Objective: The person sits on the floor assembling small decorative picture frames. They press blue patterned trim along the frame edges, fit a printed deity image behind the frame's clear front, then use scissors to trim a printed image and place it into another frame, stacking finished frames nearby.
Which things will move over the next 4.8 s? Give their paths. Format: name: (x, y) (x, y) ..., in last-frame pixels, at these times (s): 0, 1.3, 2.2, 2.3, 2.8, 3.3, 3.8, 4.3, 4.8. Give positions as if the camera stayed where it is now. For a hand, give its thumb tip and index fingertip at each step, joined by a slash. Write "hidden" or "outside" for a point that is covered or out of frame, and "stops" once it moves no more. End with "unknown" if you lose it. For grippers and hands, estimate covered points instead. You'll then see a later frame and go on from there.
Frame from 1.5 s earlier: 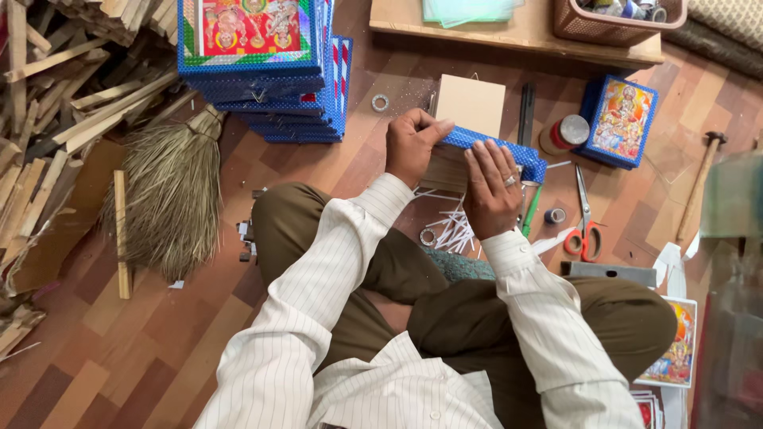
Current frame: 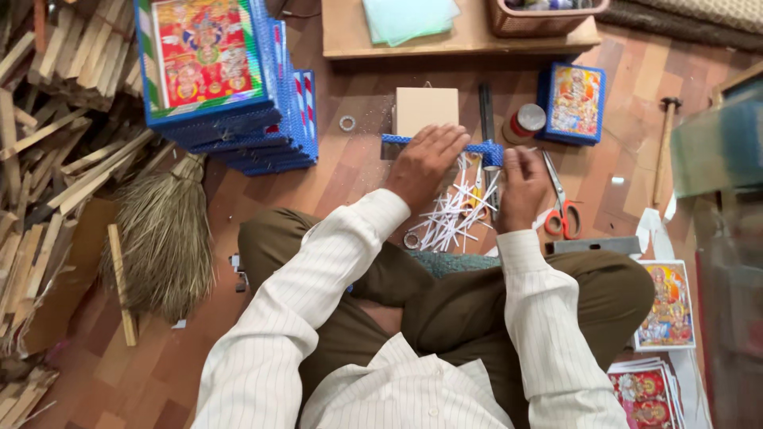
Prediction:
deity picture frame with blue trim: (439, 145) (444, 150) (430, 157) (425, 159) (427, 148) stops
roll of blue patterned tape: (492, 155) hidden (460, 211) (452, 211) (448, 206) (446, 206) (448, 206) (440, 207) (381, 200)
left hand: (449, 159)/(464, 134) (412, 151)/(408, 143) (410, 175)/(402, 177) (411, 188)/(413, 189) (420, 197)/(418, 199) (428, 194)/(426, 193) (451, 237)/(453, 216) (443, 218)/(438, 219) (398, 200)/(385, 200)
right hand: (510, 147)/(511, 144) (492, 143)/(505, 135) (468, 173)/(462, 172) (461, 176)/(452, 180) (456, 177)/(448, 177) stops

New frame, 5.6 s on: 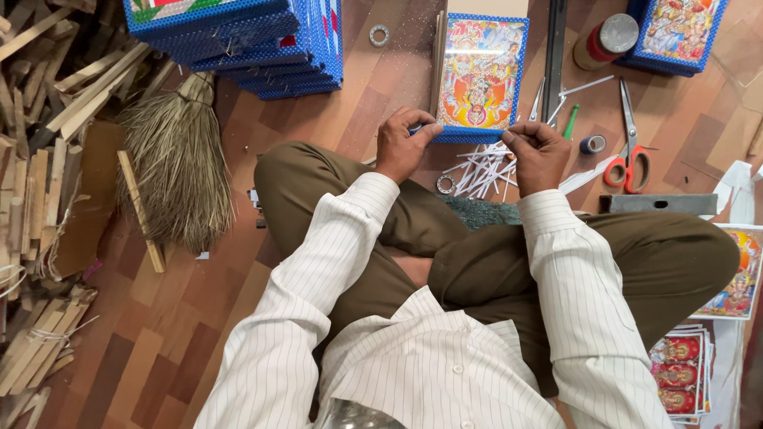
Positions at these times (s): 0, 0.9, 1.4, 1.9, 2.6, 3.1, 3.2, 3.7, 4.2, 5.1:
roll of blue patterned tape: (414, 130) (426, 146) (431, 149) (434, 147) (451, 136) (435, 132) stops
small metal blade piece: hidden hidden hidden hidden hidden hidden hidden hidden (376, 176) (497, 136)
left hand: (437, 129)/(431, 126) (439, 129)/(437, 128) (442, 130)/(442, 129) (444, 129)/(443, 130) (457, 115)/(452, 114) (409, 98)/(396, 78) (315, 123)/(310, 112) (275, 182)/(268, 182) (367, 180)/(371, 166) (443, 108)/(434, 109)
right hand: (507, 135)/(511, 130) (508, 117)/(525, 105) (472, 128)/(477, 127) (490, 123)/(486, 121) (503, 123)/(486, 123) (470, 174)/(472, 171) (472, 176)/(473, 173) (464, 186)/(464, 180) (427, 189)/(432, 171) (499, 139)/(507, 133)

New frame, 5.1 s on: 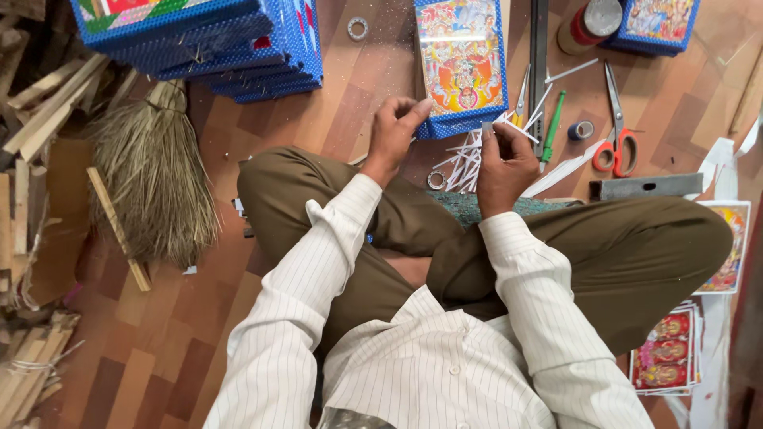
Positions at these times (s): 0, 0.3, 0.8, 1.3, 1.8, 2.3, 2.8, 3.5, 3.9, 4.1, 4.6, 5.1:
deity picture frame with blue trim: (461, 62) (463, 59) (463, 63) (462, 62) (469, 62) (467, 70) (464, 65) (503, 18) (525, 4) (528, 1) (523, 7) (508, 11)
roll of blue patterned tape: (423, 130) (426, 135) (425, 143) (424, 140) (435, 147) (435, 156) (431, 156) (445, 153) (461, 191) (465, 195) (470, 198) (463, 192)
small metal blade piece: (486, 129) (479, 123) (479, 125) (502, 125) hidden hidden hidden (588, 137) (576, 142) (584, 140) (566, 140) (514, 171)
left hand: (429, 103)/(420, 104) (434, 118)/(424, 112) (433, 125)/(433, 112) (431, 119)/(435, 118) (439, 123)/(443, 122) (435, 138)/(441, 129) (445, 123)/(447, 125) (469, 112)/(479, 103) (485, 124)/(496, 111) (483, 125)/(492, 116) (483, 131)/(492, 117) (473, 128)/(480, 115)
right hand: (489, 132)/(496, 126) (481, 126)/(487, 120) (481, 128)/(483, 123) (501, 132)/(507, 126) (529, 127)/(525, 122) (517, 92)/(516, 88) (515, 85)/(515, 80) (605, 136)/(614, 134) (571, 154)/(590, 153) (573, 154)/(596, 153) (565, 149)/(582, 146) (525, 175)/(531, 166)

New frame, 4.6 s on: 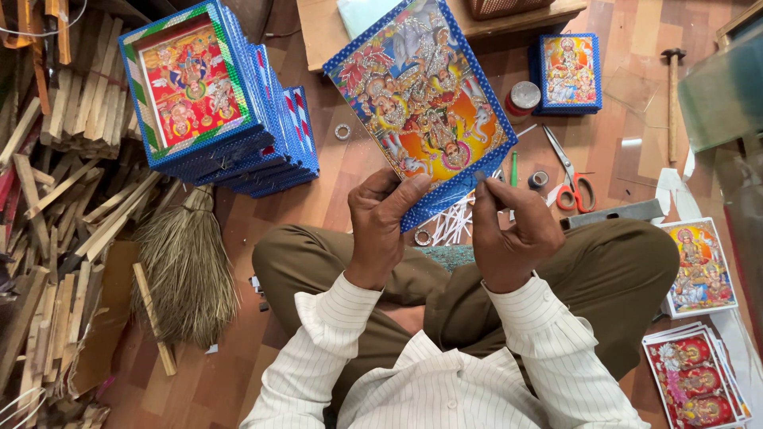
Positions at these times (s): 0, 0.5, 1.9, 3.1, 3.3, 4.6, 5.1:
deity picture frame with blue trim: (420, 101) (413, 105) (406, 105) (410, 111) (404, 111) (418, 225) (435, 197)
small metal blade piece: (482, 178) (459, 208) (461, 199) (470, 189) hidden hidden hidden
left hand: (420, 180)/(426, 171) (414, 180)/(419, 171) (413, 183)/(416, 171) (413, 185)/(420, 177) (407, 180)/(411, 182) (437, 242)/(437, 251) (423, 200)/(416, 190)
right hand: (484, 184)/(492, 180) (468, 210)/(470, 203) (469, 205)/(474, 197) (479, 204)/(477, 194) (484, 205)/(488, 193) (441, 224)/(436, 206) (455, 209)/(448, 194)

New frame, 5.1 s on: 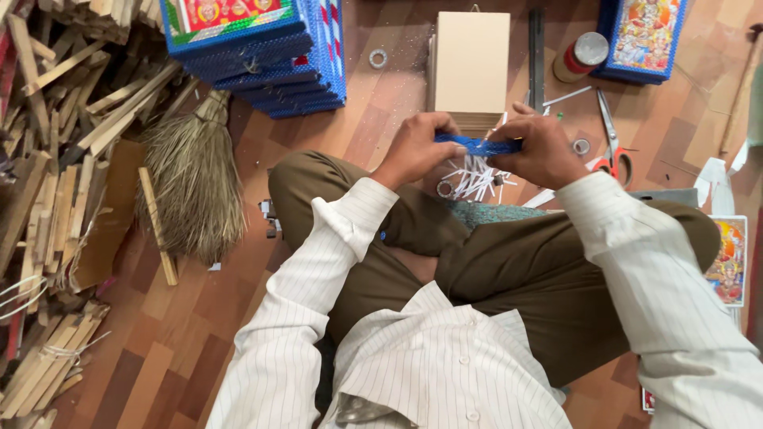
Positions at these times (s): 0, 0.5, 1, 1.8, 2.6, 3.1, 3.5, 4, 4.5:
deity picture frame with blue trim: (473, 147) (485, 153) (489, 160) (485, 157) (468, 147) (470, 152) (471, 149) (464, 159) (470, 149)
left hand: (461, 148)/(454, 136) (482, 158)/(475, 147) (488, 155)/(475, 153) (494, 135)/(470, 144) (457, 137)/(453, 141) (458, 138)/(451, 141) (458, 138)/(450, 143) (449, 146)/(452, 138) (451, 151)/(453, 141)
right hand: (492, 164)/(489, 146) (488, 169)/(488, 153) (495, 153)/(497, 160) (494, 163)/(491, 151) (491, 162)/(486, 151) (490, 165)/(486, 154) (488, 159)/(485, 151) (485, 164)/(482, 157) (488, 160)/(485, 148)

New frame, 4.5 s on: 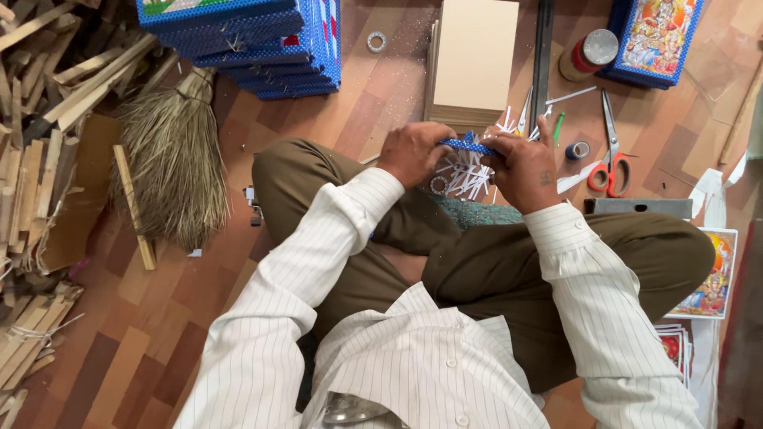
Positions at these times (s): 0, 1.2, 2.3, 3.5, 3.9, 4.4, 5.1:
deity picture frame with blue trim: (467, 147) (459, 156) (452, 180) stops
roll of blue patterned tape: hidden (506, 169) hidden hidden (493, 220) (482, 221) (487, 219)
small blue tape scrap: (469, 137) (496, 130) hidden hidden hidden hidden hidden
left hand: (448, 148)/(450, 137) (435, 156)/(439, 146) (445, 207)/(444, 188) stops
right hand: (485, 159)/(483, 146) (503, 134)/(500, 129) (464, 194)/(461, 193) stops

